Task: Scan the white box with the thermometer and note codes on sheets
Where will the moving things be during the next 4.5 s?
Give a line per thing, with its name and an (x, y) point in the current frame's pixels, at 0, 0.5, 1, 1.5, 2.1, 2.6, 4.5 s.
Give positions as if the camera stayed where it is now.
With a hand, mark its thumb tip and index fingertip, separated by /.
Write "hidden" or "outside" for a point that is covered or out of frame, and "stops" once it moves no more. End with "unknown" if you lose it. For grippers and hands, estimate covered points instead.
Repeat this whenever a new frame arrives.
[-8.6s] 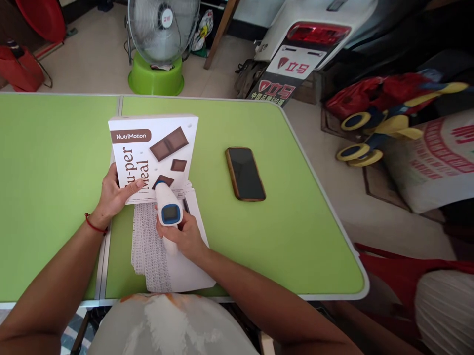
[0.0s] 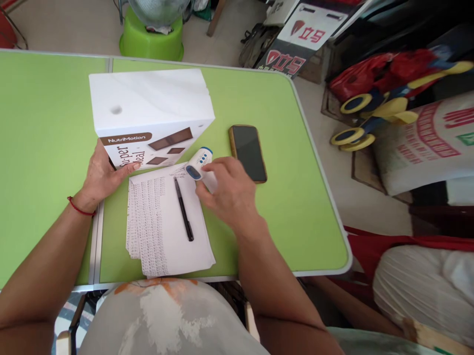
white NutriMotion box: (150, 119) (148, 128) (145, 139) (156, 145) (154, 144) (157, 146) (148, 115)
white and blue infrared thermometer: (203, 169) (206, 157) (191, 177) (171, 204) (174, 203) (175, 203) (209, 174)
black pen: (183, 209) (183, 209) hidden hidden hidden hidden (224, 206)
right hand: (200, 182)/(198, 170) (199, 183)/(210, 163) unknown

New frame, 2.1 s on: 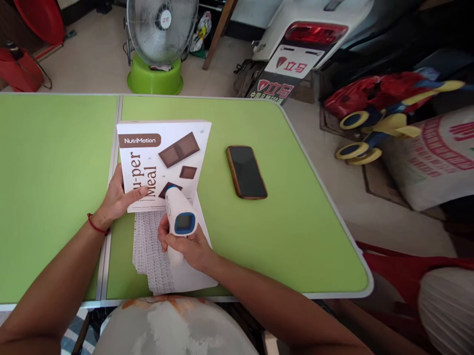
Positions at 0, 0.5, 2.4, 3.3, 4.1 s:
white NutriMotion box: (161, 165) (164, 166) (158, 145) stops
white and blue infrared thermometer: (180, 218) (181, 218) (213, 191) stops
black pen: hidden hidden (228, 221) (211, 226) (213, 226)
left hand: (148, 189)/(141, 171) (149, 190)/(142, 171) (133, 172)/(111, 151) (163, 214)/(163, 204) (163, 214)/(164, 204)
right hand: (159, 237)/(163, 237) (161, 236)/(164, 237) (201, 201)/(188, 197) (181, 217)/(183, 219) (180, 217)/(183, 219)

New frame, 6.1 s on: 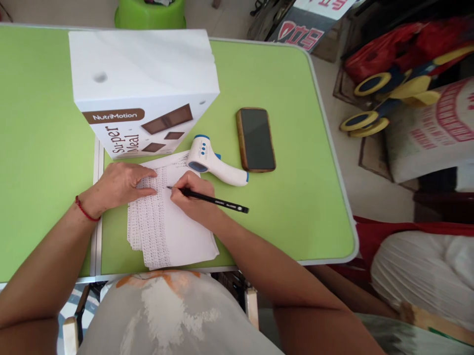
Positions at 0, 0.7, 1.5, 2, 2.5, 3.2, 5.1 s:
white NutriMotion box: (143, 94) (143, 94) (143, 94) (138, 97) (159, 120) (160, 119) (139, 97)
white and blue infrared thermometer: (211, 162) (211, 162) (198, 155) (203, 149) (176, 196) (178, 194) (200, 157)
black pen: (209, 199) (210, 198) (185, 199) stops
left hand: (154, 189)/(155, 177) (154, 190)/(155, 178) (128, 153)/(100, 156) (131, 148)/(107, 119) (141, 160)/(125, 138) (143, 161)/(125, 138) (136, 150)/(115, 122)
right hand: (176, 190)/(181, 194) (177, 192)/(182, 195) (207, 176)/(194, 161) (203, 171)/(207, 148) (149, 230)/(160, 212) (150, 221)/(159, 211) (202, 172)/(202, 151)

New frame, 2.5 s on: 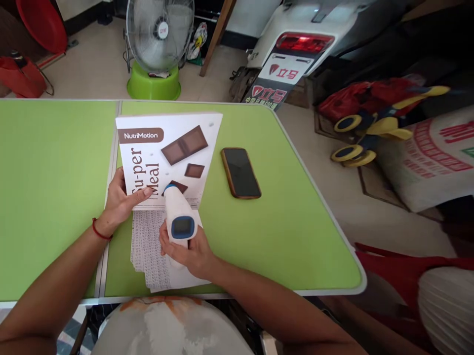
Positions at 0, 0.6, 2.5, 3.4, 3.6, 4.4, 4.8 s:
white NutriMotion box: (166, 162) (167, 162) (152, 148) (156, 148) stops
white and blue infrared thermometer: (179, 217) (181, 216) (200, 187) (209, 192) stops
black pen: (188, 223) (188, 223) (188, 223) (190, 218) (225, 229) (208, 215) (210, 227)
left hand: (152, 189)/(140, 172) (154, 190)/(140, 172) (148, 182)/(133, 161) (163, 208)/(157, 211) (162, 214)/(157, 211) (160, 212)/(158, 209) (160, 213)/(158, 207)
right hand: (158, 246)/(167, 232) (159, 239)/(166, 232) (203, 199)/(202, 182) (191, 216)/(176, 198) (192, 206)/(182, 200) (176, 214)/(180, 215) (180, 219)/(183, 223)

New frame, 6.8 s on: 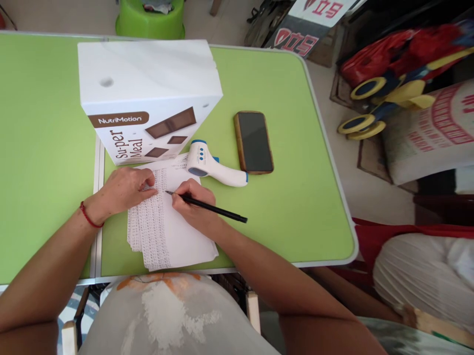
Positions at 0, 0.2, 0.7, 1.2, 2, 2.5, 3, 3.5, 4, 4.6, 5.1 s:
white NutriMotion box: (148, 103) (148, 103) (148, 103) (148, 103) (148, 103) (140, 113) (144, 117) (162, 130) (164, 129) (163, 129) (151, 120)
white and blue infrared thermometer: (210, 165) (210, 165) (210, 165) (210, 165) (210, 165) (196, 160) (190, 171) (179, 193) (180, 192) (180, 191) (182, 183)
black pen: (208, 206) (207, 207) (209, 206) (208, 207) (182, 207) stops
left hand: (153, 190)/(147, 190) (153, 190)/(147, 190) (153, 190)/(148, 189) (153, 191)/(148, 189) (131, 153)/(97, 145) (137, 157)/(117, 129) (138, 158)/(123, 135) (147, 165)/(128, 141) (148, 165)/(130, 140) (148, 164)/(130, 139) (139, 161)/(119, 135)
right hand: (176, 197)/(180, 201) (176, 197)/(181, 202) (176, 196)/(182, 201) (178, 196)/(183, 202) (186, 189)/(169, 186) (207, 175)/(204, 154) unknown

